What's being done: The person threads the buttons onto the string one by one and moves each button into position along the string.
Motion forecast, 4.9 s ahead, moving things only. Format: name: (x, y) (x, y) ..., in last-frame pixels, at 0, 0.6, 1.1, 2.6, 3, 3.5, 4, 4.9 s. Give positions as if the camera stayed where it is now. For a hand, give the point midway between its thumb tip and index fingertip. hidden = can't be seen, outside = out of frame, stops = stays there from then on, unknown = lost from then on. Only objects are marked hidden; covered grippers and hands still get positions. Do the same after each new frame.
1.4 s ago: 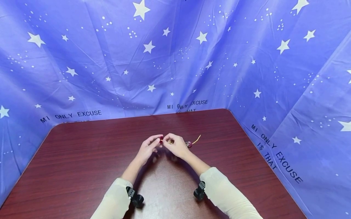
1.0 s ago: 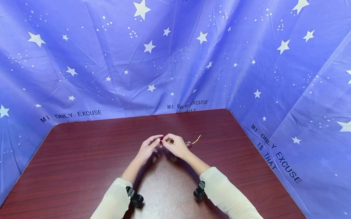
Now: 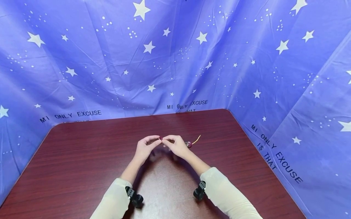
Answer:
dark red button: (161, 139) (161, 139) (162, 140) (166, 142) (167, 142) (169, 141) (171, 141) (175, 140)
yellow string: (172, 142) (172, 142) (172, 142) (164, 142) (165, 142) (166, 142) (168, 141) (171, 141)
right hand: (164, 142) (164, 142) (163, 143) (166, 143) (167, 143) (169, 143) (171, 142) (176, 142)

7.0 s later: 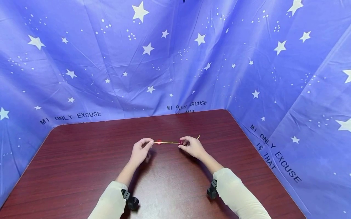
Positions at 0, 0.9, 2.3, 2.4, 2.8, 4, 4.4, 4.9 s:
left hand: (155, 142) (155, 143) (156, 143) (156, 143) (158, 144) (161, 144) stops
right hand: (181, 144) (182, 145) (181, 147) (181, 146) (176, 144) (160, 147) (162, 146) (164, 145)

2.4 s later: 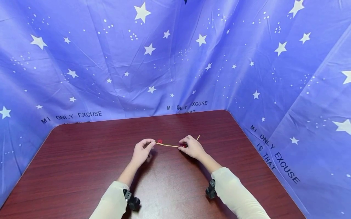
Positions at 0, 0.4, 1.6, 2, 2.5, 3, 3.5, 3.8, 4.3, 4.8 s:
right hand: (181, 146) (176, 144) (161, 147) (163, 146) (164, 145) (167, 144) stops

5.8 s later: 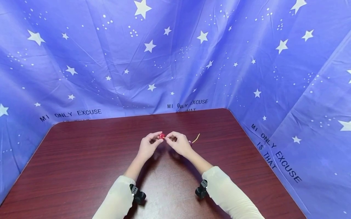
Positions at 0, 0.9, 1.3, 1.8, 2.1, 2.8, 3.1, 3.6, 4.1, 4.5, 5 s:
yellow string: (174, 140) (196, 139) stops

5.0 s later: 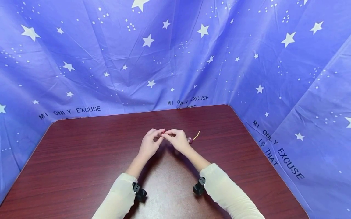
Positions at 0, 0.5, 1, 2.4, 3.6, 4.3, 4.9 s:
bright red button: (163, 133) (164, 132) (164, 132) hidden (163, 138) (170, 139) (175, 138)
yellow string: (197, 136) (197, 136) (197, 136) (197, 136) (164, 139) (167, 138) (171, 138)
left hand: (166, 134) (165, 133) (164, 134) (165, 138) (162, 135) (159, 136) (157, 137)
right hand: (165, 135) (168, 134) (167, 134) (165, 137) (165, 140) (172, 140) (177, 139)

